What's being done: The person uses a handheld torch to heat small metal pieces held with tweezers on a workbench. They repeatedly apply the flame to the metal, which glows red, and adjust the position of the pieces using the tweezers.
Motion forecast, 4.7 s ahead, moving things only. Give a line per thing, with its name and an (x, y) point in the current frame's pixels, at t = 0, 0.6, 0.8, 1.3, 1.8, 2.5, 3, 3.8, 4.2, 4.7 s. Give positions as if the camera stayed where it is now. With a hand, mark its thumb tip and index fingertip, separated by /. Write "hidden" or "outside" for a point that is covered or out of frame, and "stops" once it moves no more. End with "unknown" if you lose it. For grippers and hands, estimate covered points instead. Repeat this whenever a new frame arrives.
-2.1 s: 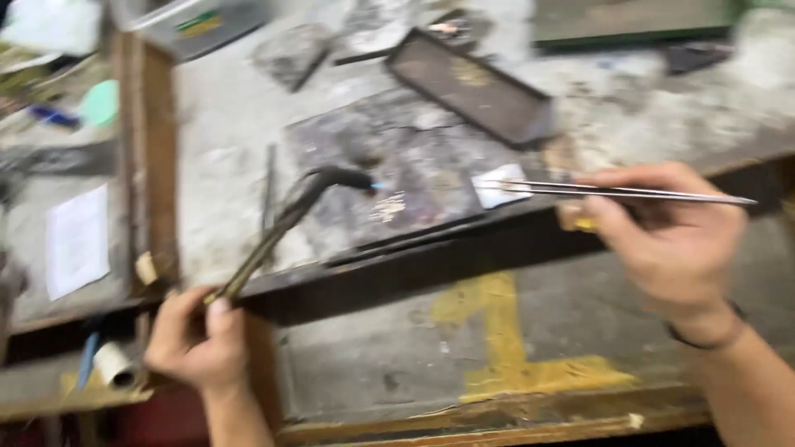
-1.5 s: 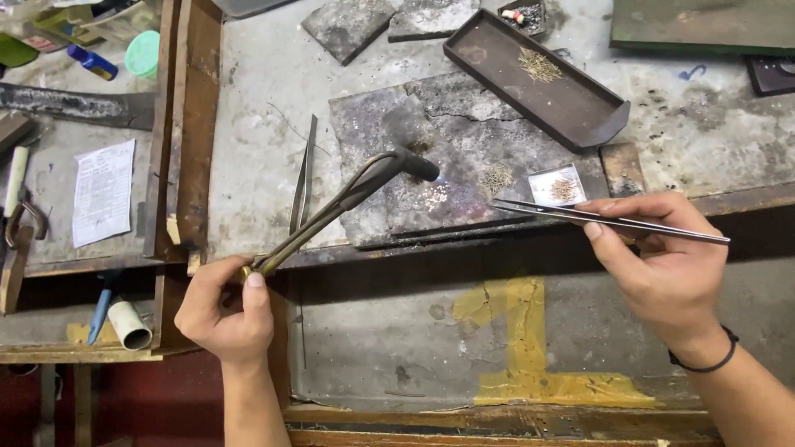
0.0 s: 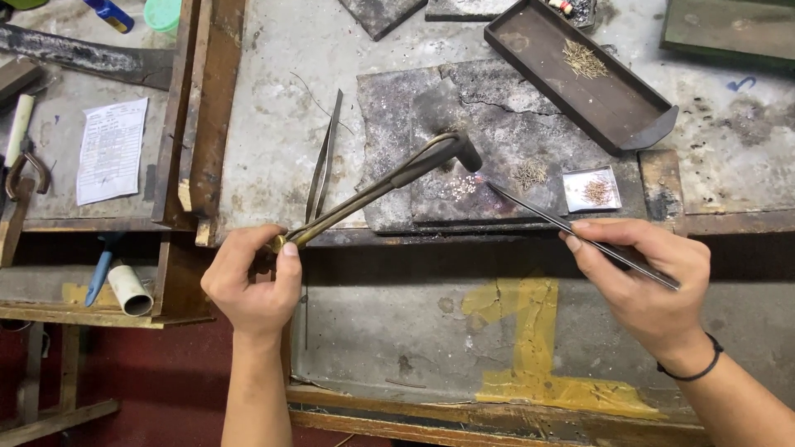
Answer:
brass gas torch with black nozzle: (369, 194) (370, 194) (369, 195) (337, 183) (344, 188) (348, 191) (355, 194) (367, 192) (367, 192) (358, 190)
long steel tweezers: (583, 236) (580, 234) (579, 233) (725, 235) (736, 241) (661, 231) (622, 238) (577, 226) stops
left hand: (284, 242)/(283, 231) (287, 242)/(285, 232) (286, 243)/(284, 232) (257, 244)/(255, 233) (266, 245)/(261, 233) (267, 246)/(263, 234) (272, 243)/(270, 232) (285, 241)/(283, 231) (286, 241)/(284, 231) (278, 242)/(277, 230)
right hand: (567, 242)/(579, 229) (566, 238)/(576, 229) (566, 238)/(577, 230) (707, 237)/(722, 230) (701, 230)/(718, 219) (637, 236)/(651, 223) (606, 238)/(617, 229) (567, 224)/(575, 215) stops

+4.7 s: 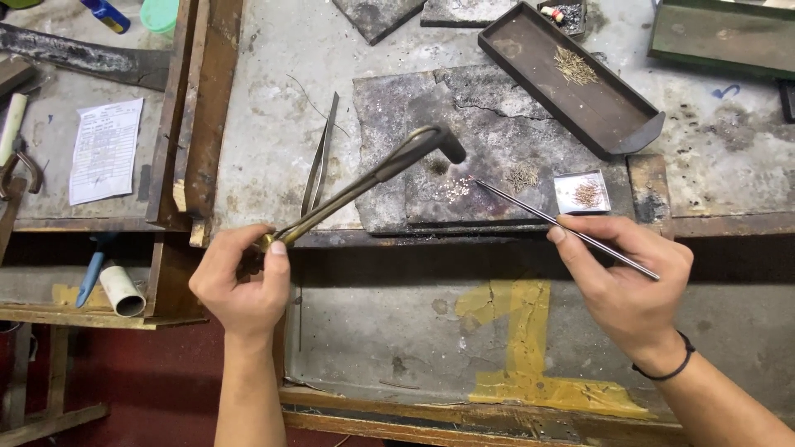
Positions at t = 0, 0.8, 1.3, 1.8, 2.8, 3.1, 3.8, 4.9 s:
long steel tweezers: (568, 230) (733, 243) (638, 255) (621, 253) (607, 247) (599, 249) (565, 231) (566, 232)
right hand: (558, 227)/(563, 220) (712, 232)/(717, 226) (619, 252)/(634, 245) (603, 250)/(615, 241) (593, 242)/(608, 239) (583, 240)/(592, 238) (554, 231)/(565, 225) (555, 233)/(563, 223)

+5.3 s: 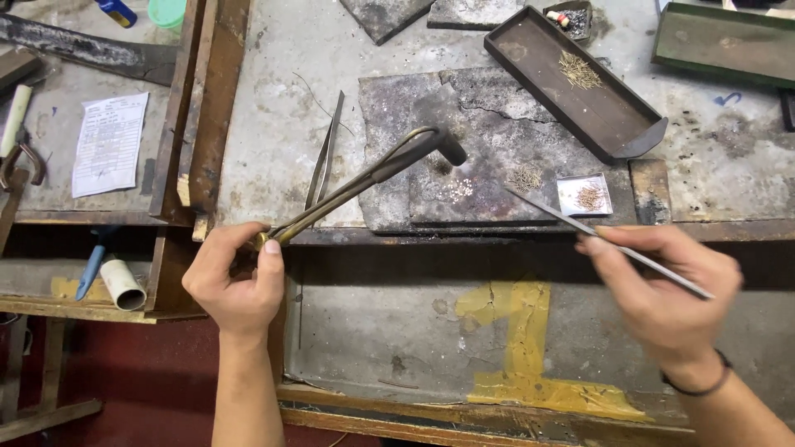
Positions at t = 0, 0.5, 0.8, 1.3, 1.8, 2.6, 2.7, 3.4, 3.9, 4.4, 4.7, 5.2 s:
long steel tweezers: (607, 241) (726, 252) (682, 259) (647, 246) (582, 238) (560, 239) (560, 240) (564, 243) (561, 241) (559, 241) (585, 250) (705, 260)
left hand: (266, 240)/(264, 229) (270, 239)/(266, 228) (268, 240)/(265, 228) (274, 239)/(268, 229) (274, 239)/(271, 228) (280, 238)/(277, 229) (279, 238)/(277, 228) (284, 237)/(281, 228) (284, 237)/(283, 227) (281, 239)/(278, 228) (263, 238)/(260, 227) (265, 238)/(261, 226)
right hand: (589, 244)/(601, 236) (707, 239)/(719, 238) (662, 248)/(682, 241) (628, 245)/(640, 238) (571, 241)/(580, 234) (550, 245)/(560, 235) (550, 245)/(560, 236) (557, 246)/(563, 239) (552, 245)/(559, 237) (550, 245)/(556, 236) (572, 248)/(581, 238) (687, 254)/(686, 244)

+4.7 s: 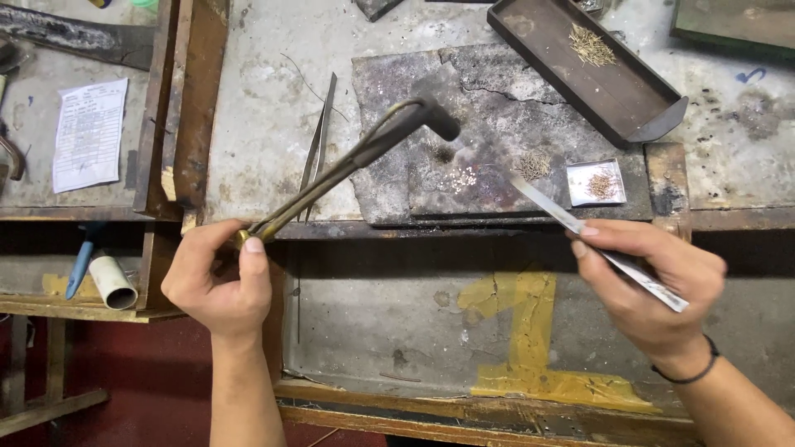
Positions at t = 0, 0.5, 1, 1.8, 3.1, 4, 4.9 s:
brass gas torch with black nozzle: (333, 176) (337, 174) (342, 178) (346, 181) (328, 176) (358, 188) (380, 193)
long steel tweezers: (598, 243) (728, 252) (654, 243) (654, 238) (596, 230) (668, 207) (644, 217)
left hand: (250, 236)/(248, 224) (253, 236)/(249, 223) (254, 239)/(251, 224) (255, 238)/(252, 224) (237, 240)/(235, 227) (266, 241)/(263, 228) (287, 239)/(282, 227)
right hand: (583, 241)/(594, 231) (707, 245)/(708, 235) (640, 240)/(654, 229) (639, 239)/(641, 230) (580, 224)/(588, 215) (650, 204)/(653, 193) (626, 215)/(632, 209)

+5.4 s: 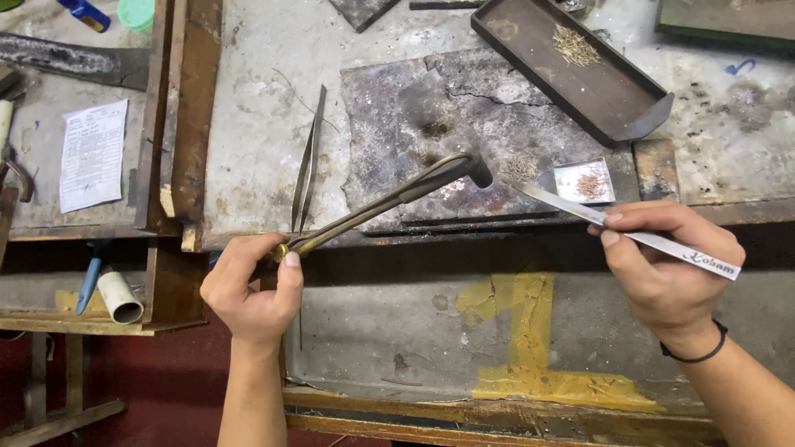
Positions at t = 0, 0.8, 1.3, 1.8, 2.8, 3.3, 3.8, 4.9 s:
brass gas torch with black nozzle: (378, 206) (373, 203) (374, 203) (374, 201) (337, 189) (335, 185) (340, 187) (330, 185)
long steel tweezers: (627, 230) (613, 224) (609, 224) (608, 224) (685, 212) (636, 200) (620, 199) (667, 221)
left hand: (288, 250)/(286, 240) (285, 249)/(282, 239) (286, 249)/(283, 238) (285, 250)/(282, 238) (255, 250)/(253, 237) (249, 250)/(247, 237) stops
right hand: (608, 220)/(613, 221) (598, 220)/(603, 216) (593, 221)/(599, 216) (593, 222)/(598, 217) (662, 204)/(672, 197) (623, 197)/(626, 188) (607, 194)/(607, 193) (649, 214)/(657, 202)

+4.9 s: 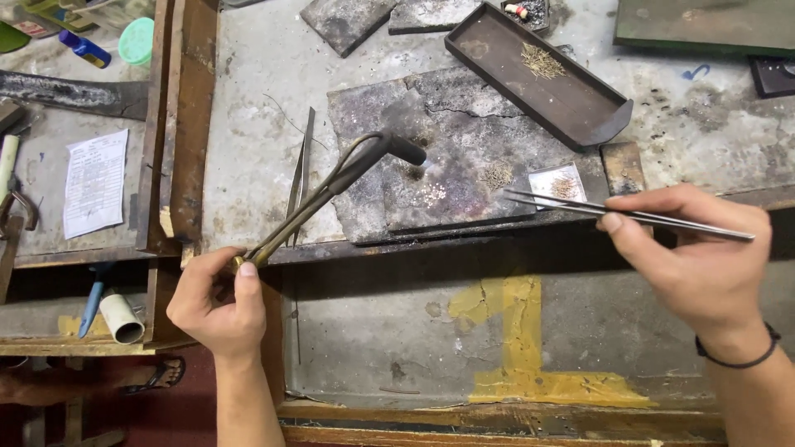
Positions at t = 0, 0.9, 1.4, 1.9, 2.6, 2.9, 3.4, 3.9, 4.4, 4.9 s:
long steel tweezers: (627, 215) (604, 219) (595, 220) (600, 220) (599, 226) (595, 229) (542, 225) (543, 223) (539, 222) (536, 221)
right hand: (611, 210)/(617, 198) (588, 216)/(593, 208) (582, 219)/(587, 210) (587, 218)/(591, 210) (585, 222)/(589, 215) (580, 227)/(587, 219) (533, 234)/(538, 221) (536, 226)/(543, 220) stops

